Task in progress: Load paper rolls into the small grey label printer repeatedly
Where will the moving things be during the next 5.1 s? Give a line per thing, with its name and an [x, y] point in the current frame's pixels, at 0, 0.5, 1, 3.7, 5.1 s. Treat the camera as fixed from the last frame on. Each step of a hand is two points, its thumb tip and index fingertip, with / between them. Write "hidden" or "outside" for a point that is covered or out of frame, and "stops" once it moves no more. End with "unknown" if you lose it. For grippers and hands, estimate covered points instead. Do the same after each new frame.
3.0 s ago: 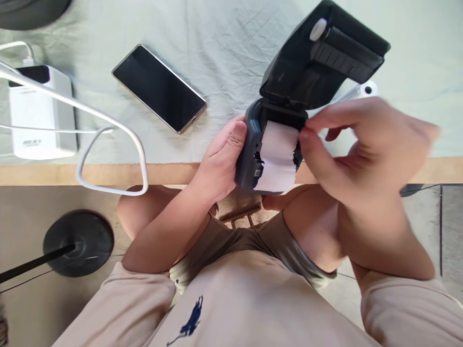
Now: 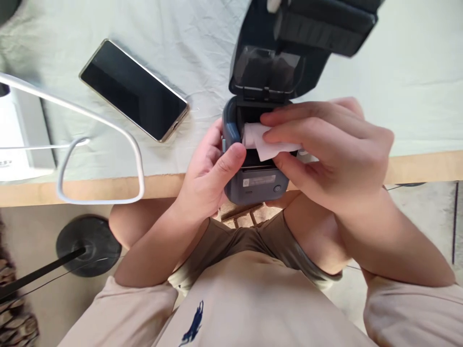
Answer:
thin white paper roll: [266, 138] [269, 149] [273, 159] hidden [398, 107]
left hand: [248, 132]/[243, 116] [274, 159]/[253, 136] [264, 183]/[251, 110] [236, 132]/[244, 122] [222, 116]/[227, 94]
right hand: [279, 141]/[265, 154] [259, 187]/[263, 192] unknown

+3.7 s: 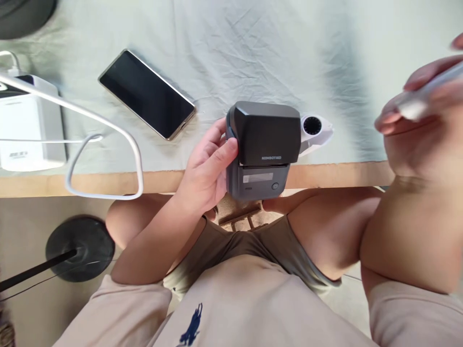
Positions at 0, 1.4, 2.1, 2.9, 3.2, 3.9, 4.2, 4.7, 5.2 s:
small grey label printer: [263, 149] [256, 151] [259, 151] [254, 155] [261, 152] [260, 151] [258, 151] [255, 148] [256, 144]
paper roll with wide black core: [315, 133] [315, 133] [289, 139] [252, 147] [263, 152] hidden hidden hidden hidden
left hand: [240, 130]/[247, 122] [228, 117]/[232, 99] [240, 126]/[241, 99] [249, 136]/[235, 100] [264, 165]/[240, 98] [274, 182]/[215, 88] [267, 166]/[233, 97] [218, 117]/[244, 113] [236, 125]/[255, 118]

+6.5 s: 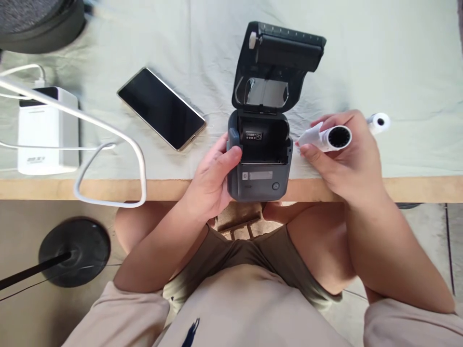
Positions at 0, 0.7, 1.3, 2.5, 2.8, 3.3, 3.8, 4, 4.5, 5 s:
small grey label printer: [259, 152] [263, 156] [264, 158] [261, 162] [263, 160] [263, 167] [265, 165] [268, 160] [254, 165] [259, 172]
thin white paper roll: [376, 124] [332, 138] [288, 153] [273, 152] [259, 162] [264, 173] [266, 176] [265, 185] hidden hidden
paper roll with wide black core: [327, 138] [317, 150] stops
left hand: [246, 138]/[250, 133] [251, 142]/[258, 137] [256, 151]/[257, 135] [260, 157]/[261, 138] [258, 157]/[254, 143] [261, 178]/[253, 148] [269, 197]/[252, 143] [269, 194]/[251, 141] [241, 157]/[253, 143] [252, 169]/[259, 144]

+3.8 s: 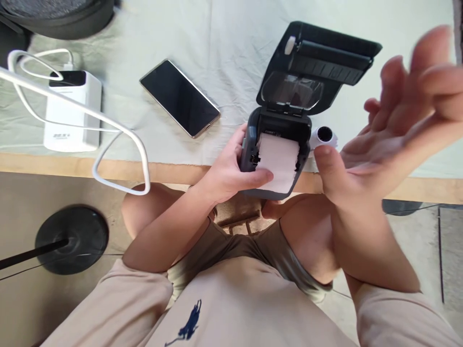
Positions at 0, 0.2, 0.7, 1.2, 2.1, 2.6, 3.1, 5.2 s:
thin white paper roll: [278, 157] [276, 165] hidden hidden [274, 166] [284, 157] hidden [373, 117]
paper roll with wide black core: [323, 140] [323, 140] [323, 140] [323, 140] [323, 140] [323, 140] [323, 140] [281, 156]
left hand: [278, 178]/[264, 132] [279, 175]/[263, 130] [257, 139]/[266, 131] [266, 151]/[272, 131] [264, 123]/[264, 136] [277, 142]/[281, 140] [241, 114]/[265, 128] [279, 165]/[268, 135]

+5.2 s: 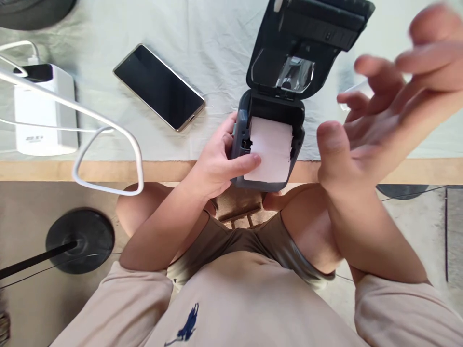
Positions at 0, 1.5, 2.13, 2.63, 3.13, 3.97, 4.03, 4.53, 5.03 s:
small grey label printer: [268, 140] [265, 138] [270, 141] [274, 149] [263, 140] [263, 138] stops
thin white paper roll: [352, 96] [352, 96] [352, 96] [352, 96] [352, 96] [364, 86] [362, 84] [419, 83] [311, 113]
paper roll with wide black core: [270, 145] hidden [274, 141] [279, 146] [453, 95] [328, 123] stops
left hand: [268, 155]/[256, 122] [219, 101]/[253, 116] [244, 108]/[259, 119] [270, 133]/[277, 123] [246, 111]/[256, 116] [246, 112]/[260, 116] [244, 110]/[260, 115] [244, 114]/[261, 115] [259, 117]/[261, 114]

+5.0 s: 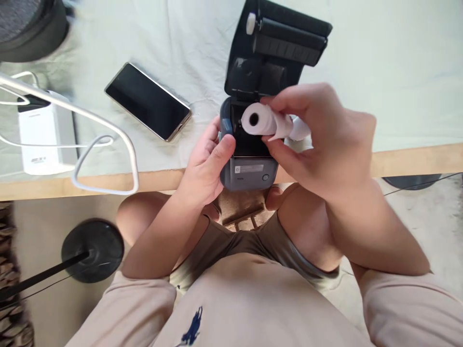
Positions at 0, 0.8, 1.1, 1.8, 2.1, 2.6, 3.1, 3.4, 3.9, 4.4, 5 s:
small grey label printer: [249, 143] [252, 150] [255, 149] [253, 149] [248, 148] [249, 150] [248, 152] [246, 151] [236, 148] [243, 145] [243, 148]
thin white paper roll: [268, 121] [256, 154] hidden hidden hidden hidden [256, 150] [255, 149] [455, 131] [382, 99] [389, 99]
paper roll with wide black core: [300, 131] [300, 131] [300, 131] [300, 131] [300, 131] [300, 131] [300, 131] [300, 131] [300, 131] [300, 131] [299, 105]
left hand: [237, 123]/[242, 119] [251, 168]/[241, 127] [244, 170]/[239, 115] [209, 118]/[236, 125] [208, 114]/[231, 120] [218, 112]/[236, 126] [237, 135]/[247, 125] [237, 131]/[246, 128] [228, 136]/[241, 123] [230, 124]/[243, 117] [226, 126]/[240, 118]

